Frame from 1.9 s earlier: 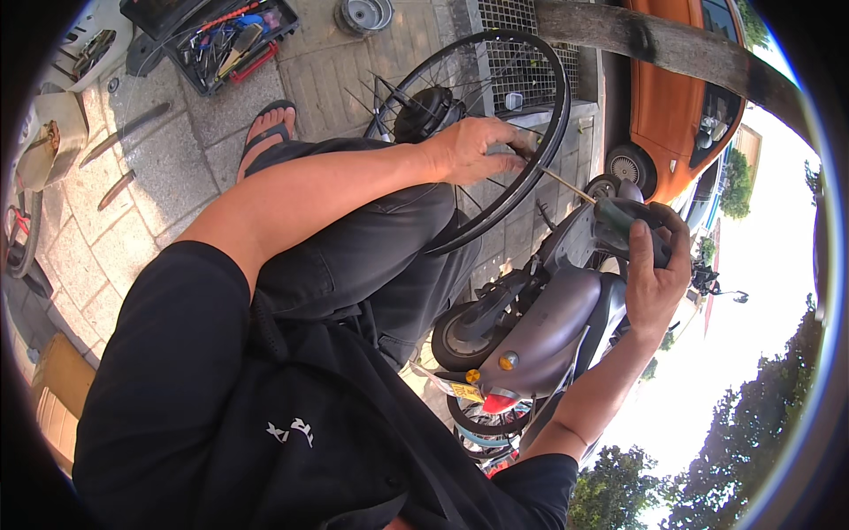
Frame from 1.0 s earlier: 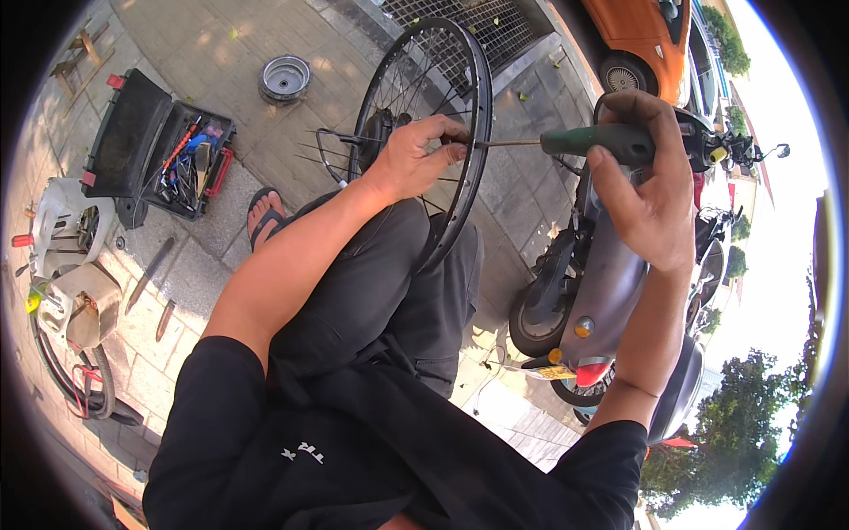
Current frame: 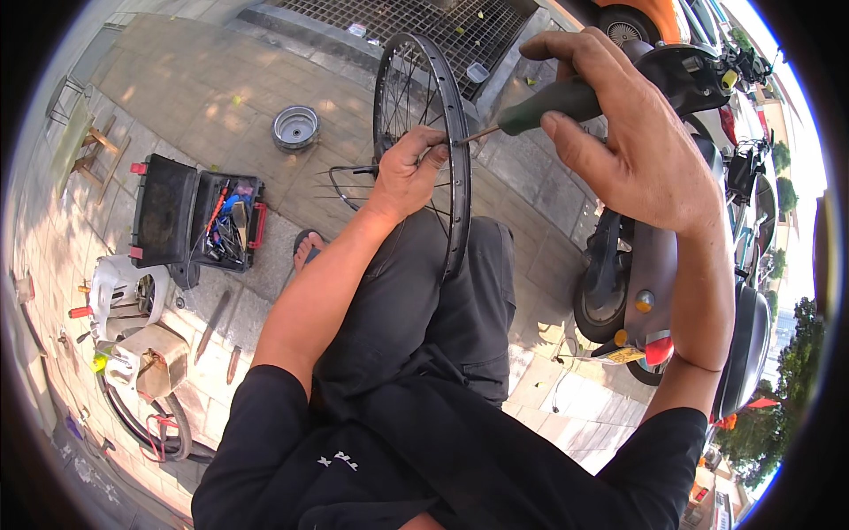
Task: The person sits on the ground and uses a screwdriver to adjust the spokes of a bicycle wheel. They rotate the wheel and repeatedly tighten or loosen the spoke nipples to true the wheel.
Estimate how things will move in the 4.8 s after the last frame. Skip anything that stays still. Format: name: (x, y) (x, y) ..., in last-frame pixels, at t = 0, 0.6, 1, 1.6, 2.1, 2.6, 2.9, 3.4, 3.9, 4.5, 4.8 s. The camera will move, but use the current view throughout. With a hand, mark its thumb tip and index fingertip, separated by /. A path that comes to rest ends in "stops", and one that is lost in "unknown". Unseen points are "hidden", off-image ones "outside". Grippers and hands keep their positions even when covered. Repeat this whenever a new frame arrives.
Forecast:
green-handled screwdriver: (521, 117) (527, 124) (531, 129) (528, 118) (531, 149) (487, 163) (480, 163) (484, 162) (476, 163) stops
left hand: (446, 149)/(446, 142) (462, 157)/(460, 138) (463, 154)/(461, 136) (459, 146)/(464, 134) (458, 138)/(462, 128) (364, 164)/(364, 161) (355, 165)/(355, 161) (352, 162)/(351, 157) (344, 168)/(343, 164) (329, 165)/(324, 161) (326, 164)/(318, 159)
right hand: (547, 106)/(544, 47) (553, 98)/(560, 56) (564, 104)/(570, 70) (546, 99)/(579, 88) (495, 145)/(524, 115) (460, 166)/(482, 157) (454, 165)/(476, 145) (456, 164)/(478, 154) (447, 169)/(471, 147) (451, 168)/(473, 150) (447, 167)/(470, 143)

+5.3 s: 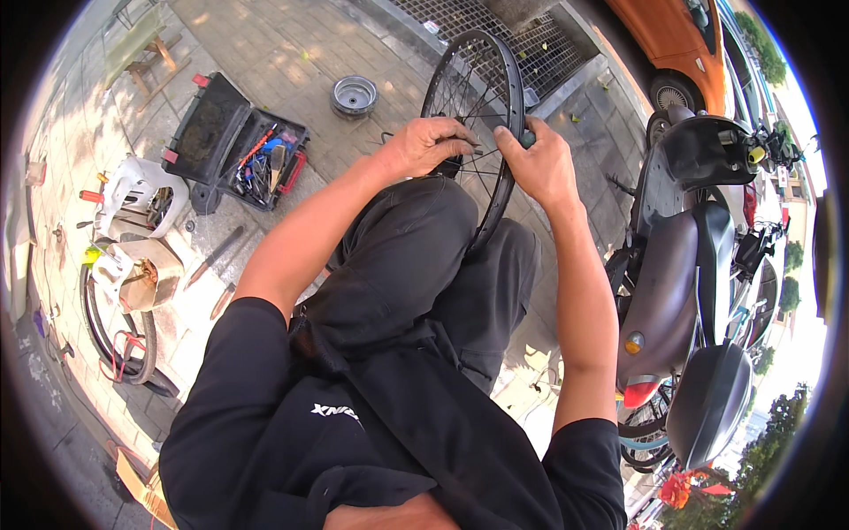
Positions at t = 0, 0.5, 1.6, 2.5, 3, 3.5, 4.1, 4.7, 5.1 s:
black spoked bicycle wheel with hub motor: (470, 136) (488, 140) (484, 142) (487, 143) (490, 144) (488, 144) (481, 146) stops
green-handled screwdriver: (527, 139) (549, 198) (552, 200) (553, 207) (563, 209) (542, 218) (534, 226) (545, 220) (541, 226)
left hand: (466, 148)/(469, 145) (481, 139)/(478, 140) (505, 153)/(502, 160) (514, 155)/(506, 154) (513, 160)/(502, 160) (512, 159)/(500, 160) (503, 174)/(498, 174) (496, 181)/(483, 180) (490, 195)/(476, 178)
right hand: (504, 133)/(522, 128) (516, 138)/(524, 151) (516, 140)/(526, 155) (536, 168)/(528, 171) (546, 176)/(535, 169) (515, 176)/(512, 178) (506, 192)/(500, 192) (500, 203)/(499, 198) (495, 200)/(495, 195)

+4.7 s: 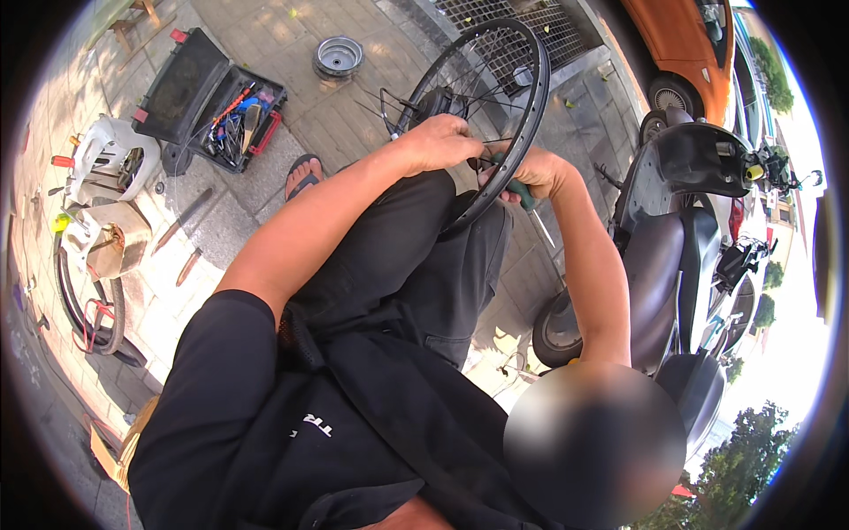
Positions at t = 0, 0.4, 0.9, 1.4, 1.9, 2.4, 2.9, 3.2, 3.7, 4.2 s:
black spoked bicycle wheel with hub motor: (470, 117) (467, 116) (469, 116) (474, 120) (450, 142) (453, 131) (455, 112) (460, 108) (456, 93) (453, 94)
green-handled screwdriver: (528, 201) (523, 207) (518, 200) (523, 219) (536, 159) (537, 126) (542, 123) (472, 203) hidden hidden
left hand: (479, 154)/(465, 152) (471, 169)/(458, 149) (471, 183)/(476, 190) (475, 177)/(473, 185) (464, 157)/(461, 158) (434, 130)/(444, 135) (450, 147)/(429, 119) (457, 129)/(421, 96) (444, 162)/(427, 104) (458, 187)/(446, 133)
right hand: (481, 178)/(481, 173) (476, 174)/(477, 169) (471, 162)/(473, 163) (491, 161)/(505, 165) (498, 93)/(509, 114) (504, 61)/(510, 88) (505, 57)/(503, 85) (443, 176)/(443, 176) (419, 196)/(420, 196) (421, 198)/(424, 198)

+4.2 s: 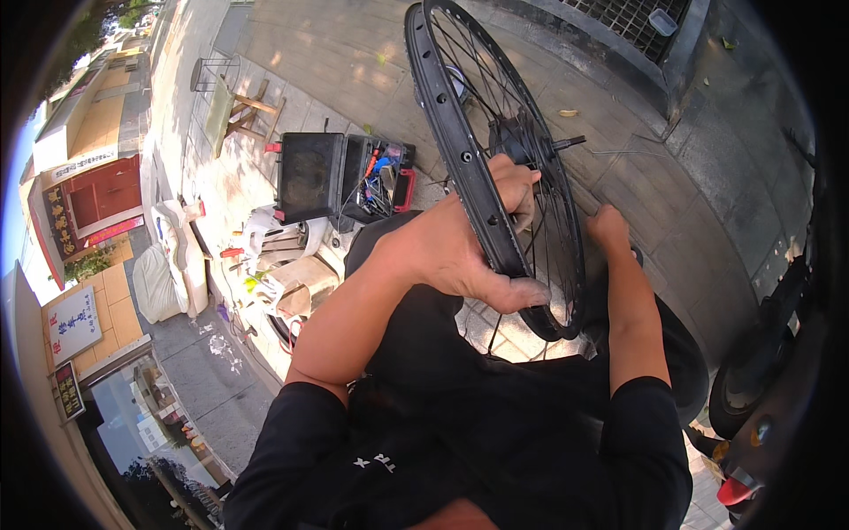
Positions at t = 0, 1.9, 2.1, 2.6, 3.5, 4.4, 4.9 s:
black spoked bicycle wheel with hub motor: (501, 159) (544, 213) (549, 204) (535, 209) (536, 203) (547, 192) (547, 193)
green-handled screwdriver: hidden (639, 271) (673, 277) (644, 273) (624, 288) (610, 439) (565, 410)
left hand: (528, 299)/(499, 230) (568, 253)/(573, 231) (567, 239)/(569, 224) (550, 206)/(557, 194) (583, 235)/(590, 198) (571, 220)/(574, 196) (569, 224)/(572, 206)
right hand: (594, 217)/(600, 214) (601, 255)/(621, 230) (626, 255)/(641, 228) (600, 256)/(608, 225) (586, 264)/(594, 238) unknown

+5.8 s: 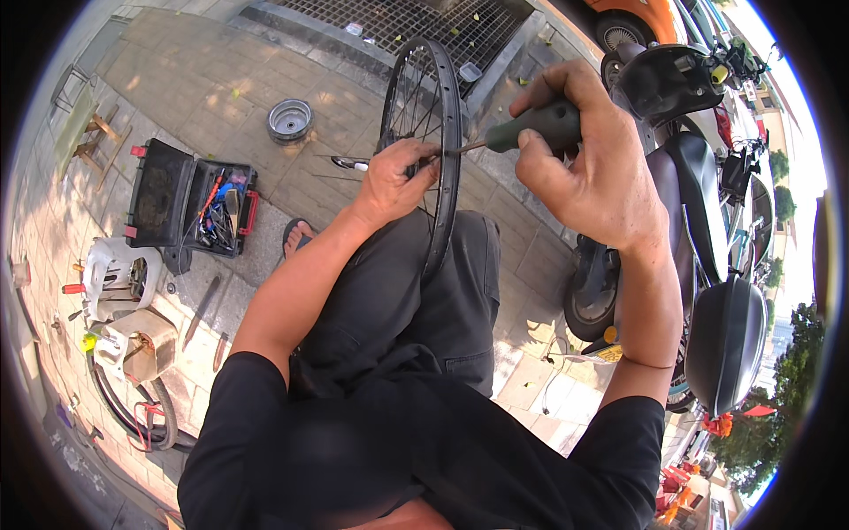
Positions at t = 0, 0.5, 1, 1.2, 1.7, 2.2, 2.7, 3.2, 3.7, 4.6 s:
green-handled screwdriver: (508, 135) (511, 135) (519, 130) (518, 132) (533, 126) (541, 125) (539, 124) (540, 122) (536, 126) (532, 139)
left hand: (435, 167)/(437, 152) (438, 167)/(437, 152) (440, 173)/(444, 150) (442, 165)/(448, 154) (449, 162)/(453, 154) (437, 160)/(460, 143) (437, 162)/(460, 143) (437, 160)/(460, 142) (455, 155)/(456, 146) (451, 155)/(457, 146)
right hand: (536, 138)/(540, 106) (525, 115)/(539, 102) (546, 128)/(556, 95) (548, 127)/(562, 100) (565, 111)/(575, 89) (574, 107)/(584, 86) (568, 106)/(580, 87) (568, 104)/(580, 84) (562, 110)/(578, 93) (568, 123)/(571, 83)

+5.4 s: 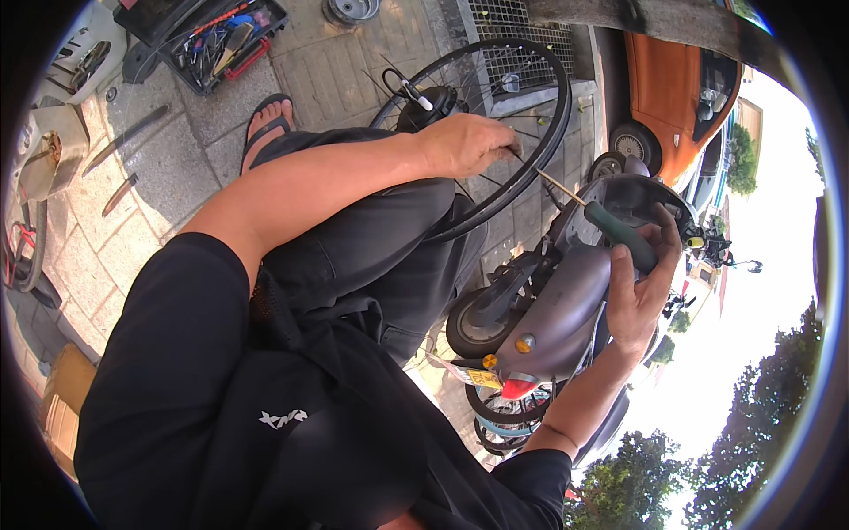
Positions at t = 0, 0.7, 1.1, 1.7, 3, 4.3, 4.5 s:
black spoked bicycle wheel with hub motor: (468, 132) (468, 132) (467, 132) (468, 133) (484, 136) stops
right hand: (638, 235)/(656, 208) (634, 238)/(663, 208) (625, 240)/(665, 210) (623, 250)/(646, 220) (614, 235)/(630, 215) (630, 232)/(650, 208) (619, 233)/(637, 209)

